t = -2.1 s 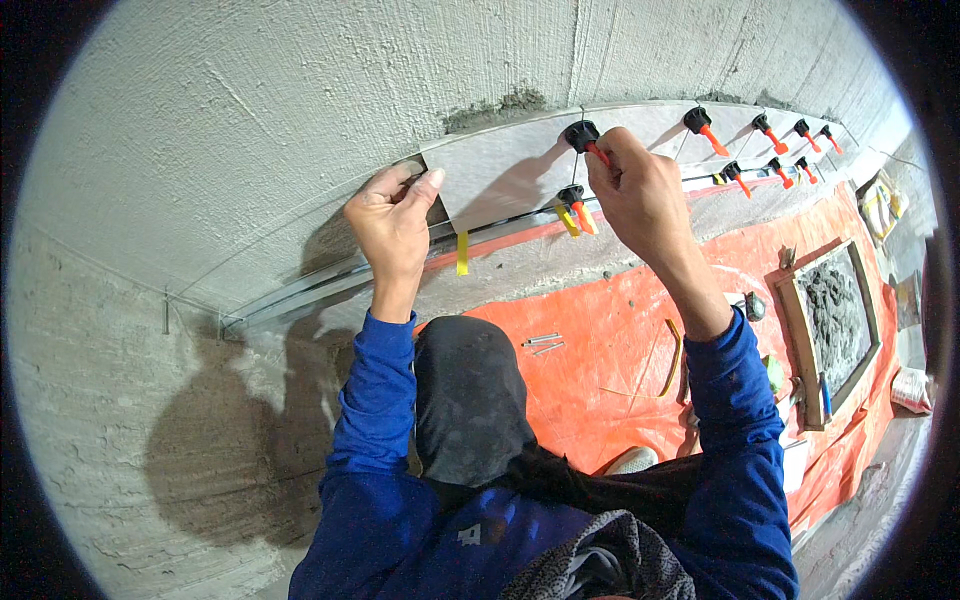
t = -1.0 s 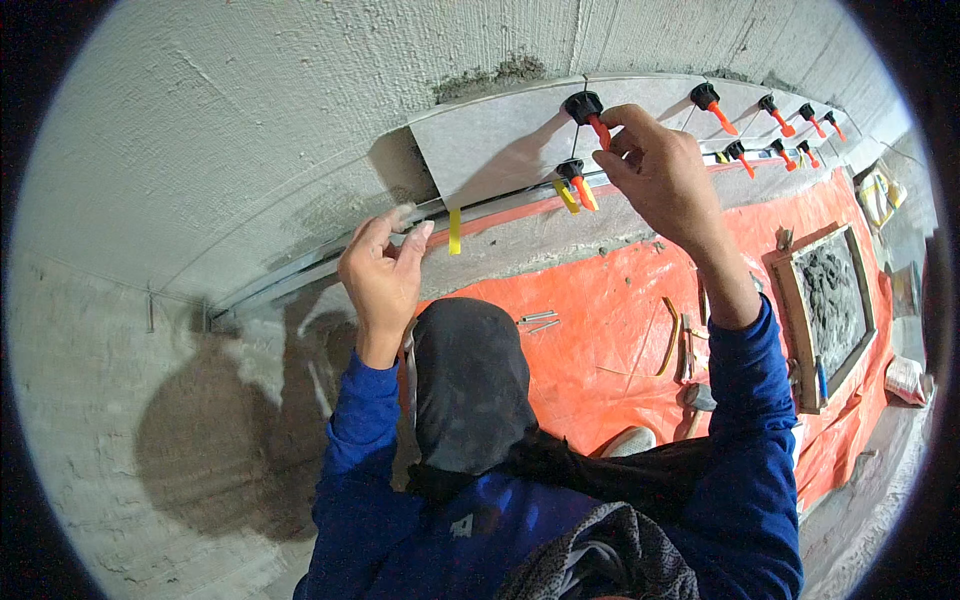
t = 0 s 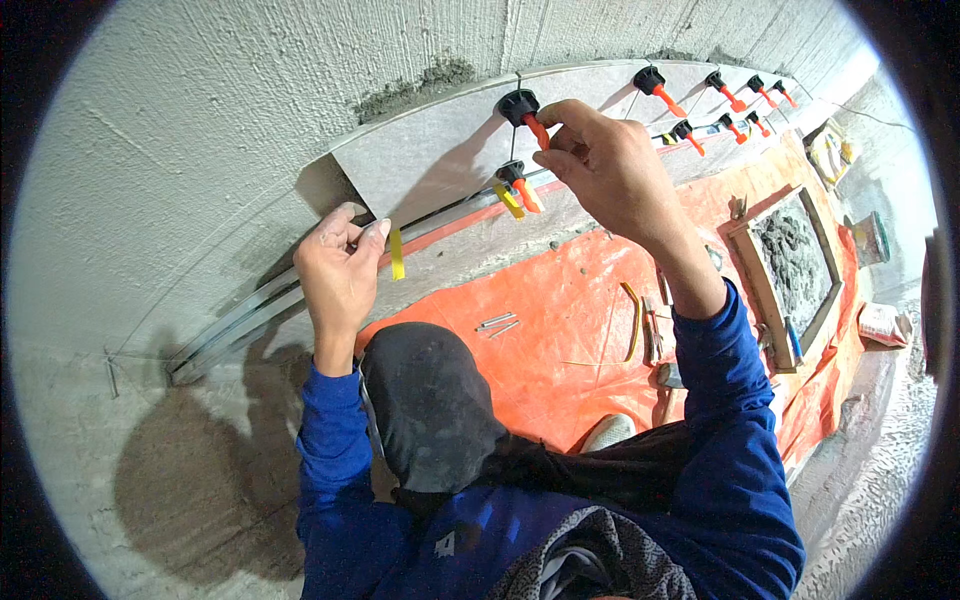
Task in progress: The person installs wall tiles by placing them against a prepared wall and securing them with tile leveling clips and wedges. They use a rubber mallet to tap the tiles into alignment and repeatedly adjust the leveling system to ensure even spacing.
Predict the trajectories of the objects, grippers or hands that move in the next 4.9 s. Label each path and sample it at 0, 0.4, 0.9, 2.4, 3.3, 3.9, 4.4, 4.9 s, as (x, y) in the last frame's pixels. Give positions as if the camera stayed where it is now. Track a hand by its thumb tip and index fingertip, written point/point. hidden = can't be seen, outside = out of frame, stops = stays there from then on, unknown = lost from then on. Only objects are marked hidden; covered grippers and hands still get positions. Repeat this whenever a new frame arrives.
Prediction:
black and orange tile leveling clip: (525, 112) (511, 111) (503, 107) (544, 133) (517, 139) (514, 146) (522, 125) (522, 110)
left hand: (380, 221)/(362, 207) (351, 246)/(339, 227) (290, 224)/(274, 222) (337, 255)/(337, 237) (494, 150)/(520, 111) (490, 162)/(492, 130) (486, 234)/(487, 228) (493, 197)/(502, 211)
right hand: (544, 153)/(544, 125) (534, 160)/(531, 128) (520, 162)/(527, 139) (571, 160)/(570, 141) (536, 162)/(523, 131) (513, 179)/(524, 142) (546, 143)/(541, 142) (556, 134)/(549, 124)

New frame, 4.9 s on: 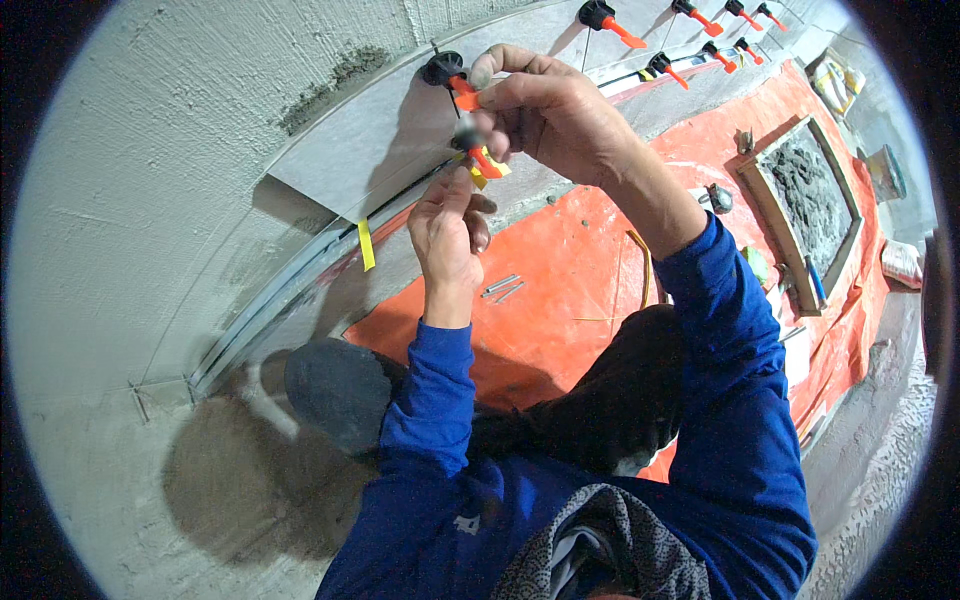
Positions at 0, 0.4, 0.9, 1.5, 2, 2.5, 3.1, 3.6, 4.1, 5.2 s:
black and orange tile leveling clip: (451, 78) (453, 85) (465, 106) (455, 63) (458, 63) (604, 217) (590, 303) (585, 303) (569, 303) (569, 303)
left hand: (456, 168)/(470, 180) (476, 167)/(492, 179) (482, 168)/(499, 168) (481, 170)/(499, 182) (484, 172)/(502, 181) (471, 173)/(468, 159) (457, 187)/(450, 150) (455, 199)/(445, 149) (458, 200)/(449, 145) (486, 197)/(472, 154)
right hand: (494, 94)/(485, 85) (518, 87)/(496, 85) (472, 136)/(489, 112) (485, 99)/(498, 100) (491, 89)/(503, 96) (613, 218)/(618, 220) (589, 304)/(590, 302) (584, 315)/(594, 290) (585, 163)/(585, 147) (489, 175)/(518, 173)

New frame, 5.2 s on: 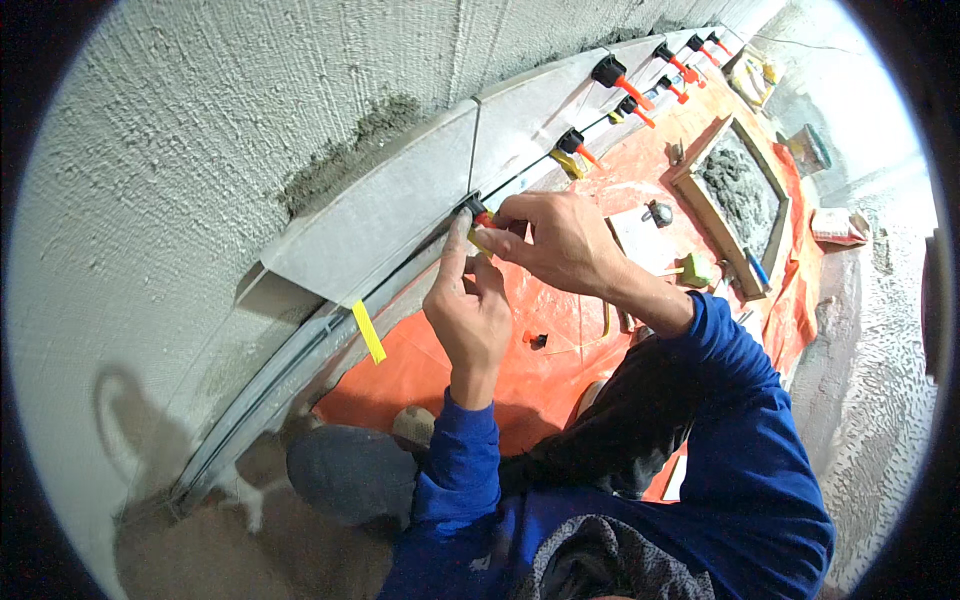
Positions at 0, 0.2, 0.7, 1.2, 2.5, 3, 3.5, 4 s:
left hand: (478, 259)/(460, 214) (482, 261)/(469, 219) (485, 255)/(473, 206) (478, 268)/(465, 215) (302, 345)/(283, 325) (330, 307)/(305, 275) (469, 108)/(433, 58) (459, 87)/(412, 90)
right hand: (485, 237)/(508, 231) (489, 236)/(508, 238) (491, 244)/(513, 237) (493, 252)/(510, 248) (468, 247)/(480, 232) (475, 243)/(484, 229) (588, 107)/(571, 96) (627, 35)/(610, 25)

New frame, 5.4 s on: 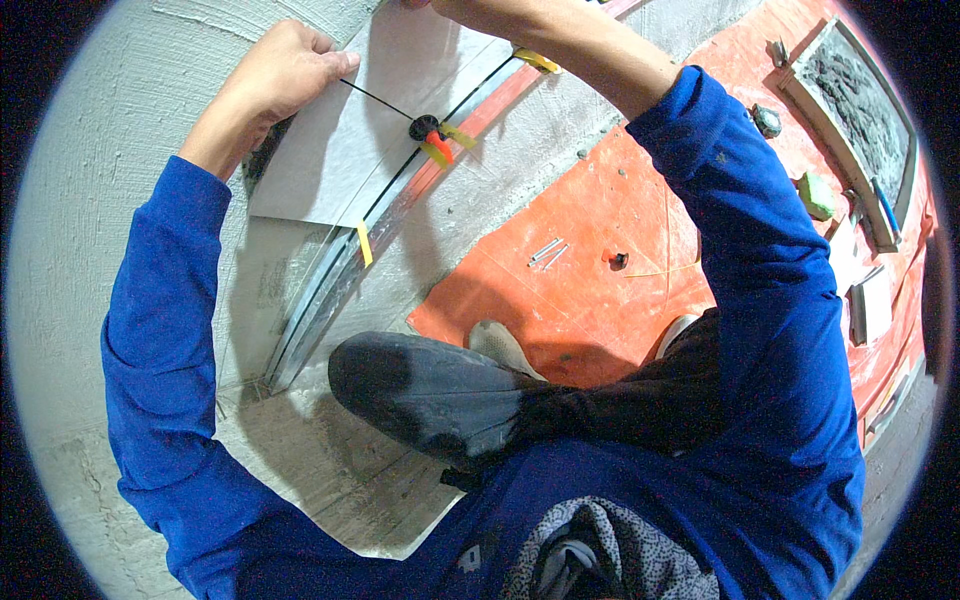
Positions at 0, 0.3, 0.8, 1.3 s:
left hand: (356, 56)/(333, 84) (359, 59)/(339, 84) (345, 53)/(332, 24) (368, 29)/(347, 33)

